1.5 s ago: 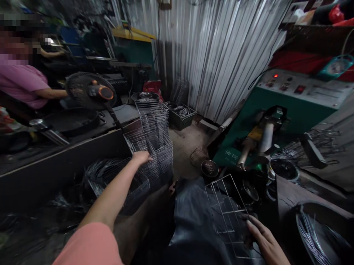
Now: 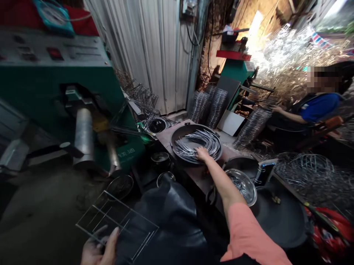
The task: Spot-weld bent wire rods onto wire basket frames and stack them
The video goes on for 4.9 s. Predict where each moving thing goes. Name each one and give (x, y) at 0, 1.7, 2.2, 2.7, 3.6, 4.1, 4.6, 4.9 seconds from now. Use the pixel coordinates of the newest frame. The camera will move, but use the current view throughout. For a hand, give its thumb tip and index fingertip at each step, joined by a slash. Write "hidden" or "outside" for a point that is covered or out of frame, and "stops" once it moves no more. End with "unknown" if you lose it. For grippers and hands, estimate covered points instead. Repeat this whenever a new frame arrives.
wire basket frame: (117, 228) hidden hidden hidden (103, 195) (100, 194) stops
bent wire rods: hidden (196, 121) (141, 160) (133, 166) (131, 171) (128, 171) (129, 169) (128, 168)
right hand: (196, 155)/(194, 149) (209, 122)/(206, 121) (155, 159)/(152, 159) (142, 160)/(142, 160) (135, 163)/(133, 165) (132, 162)/(131, 164) stops

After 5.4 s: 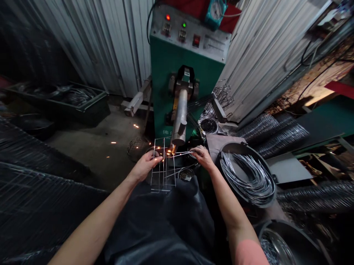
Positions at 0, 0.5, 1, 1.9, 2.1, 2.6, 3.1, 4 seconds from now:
bent wire rods: (185, 158) (199, 159) (188, 166) (186, 157) (185, 156) (185, 154) (185, 155) (186, 159)
right hand: (190, 152)/(188, 152) (213, 163)/(210, 160) (193, 168)/(191, 168) (188, 156)/(187, 156) (188, 154)/(187, 154) (188, 151)/(187, 152) (188, 151)/(188, 152) (190, 157)/(189, 158)

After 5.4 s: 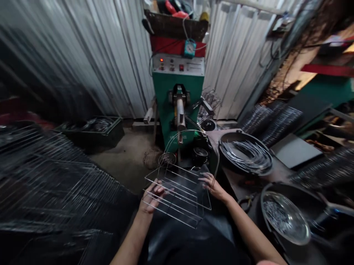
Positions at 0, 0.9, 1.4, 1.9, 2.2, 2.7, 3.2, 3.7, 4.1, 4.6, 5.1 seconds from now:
wire basket frame: (175, 195) (176, 172) (178, 174) (177, 157) (176, 151) (176, 150) (175, 152) (175, 153) (174, 153) (174, 149) (175, 147)
bent wire rods: (194, 134) (198, 156) (194, 158) (189, 151) (189, 145) (189, 144) (190, 145) (190, 146) (190, 145) (188, 144) (188, 143)
left hand: (158, 179)/(157, 182) (174, 177)/(169, 171) (178, 174)/(170, 170) (174, 154)/(168, 147) (174, 146)/(169, 140) (174, 145)/(170, 139) (173, 145)/(169, 140) (174, 145)/(171, 139) (174, 144)/(170, 139) (173, 143)/(168, 138) (173, 141)/(168, 136)
right hand: (203, 185)/(199, 179) (190, 175)/(188, 179) (197, 157)/(196, 155) (192, 147)/(187, 148) (191, 141)/(186, 143) (190, 139)/(186, 141) (189, 140)/(186, 141) (192, 142)/(194, 143) (192, 141)/(194, 144) (188, 144)/(190, 146) (188, 141)/(189, 143)

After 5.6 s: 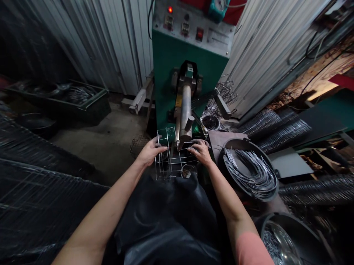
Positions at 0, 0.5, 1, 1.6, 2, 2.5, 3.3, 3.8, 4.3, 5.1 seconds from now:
wire basket frame: (168, 155) (167, 155) (168, 159) (167, 158) (158, 174) (164, 216) (170, 264) (171, 251) (172, 239) (175, 237)
bent wire rods: (188, 152) (187, 153) (189, 156) (188, 153) (197, 158) (170, 174) (179, 160) (178, 155) (179, 150) (179, 149)
left hand: (167, 148)/(163, 136) (168, 147)/(163, 136) (169, 148)/(164, 136) (169, 147)/(165, 136) (148, 166)/(149, 153) (133, 180)/(131, 154) (169, 168)/(170, 159) (169, 161)/(173, 155) (166, 154)/(173, 150) (167, 153)/(173, 152)
right hand: (187, 148)/(189, 150) (188, 148)/(189, 150) (188, 148)/(190, 150) (187, 149)/(190, 150) (208, 168)/(207, 161) (178, 185)/(183, 178) (196, 166)/(191, 164) (188, 161)/(183, 153) (188, 155)/(184, 151) (186, 154)/(183, 152)

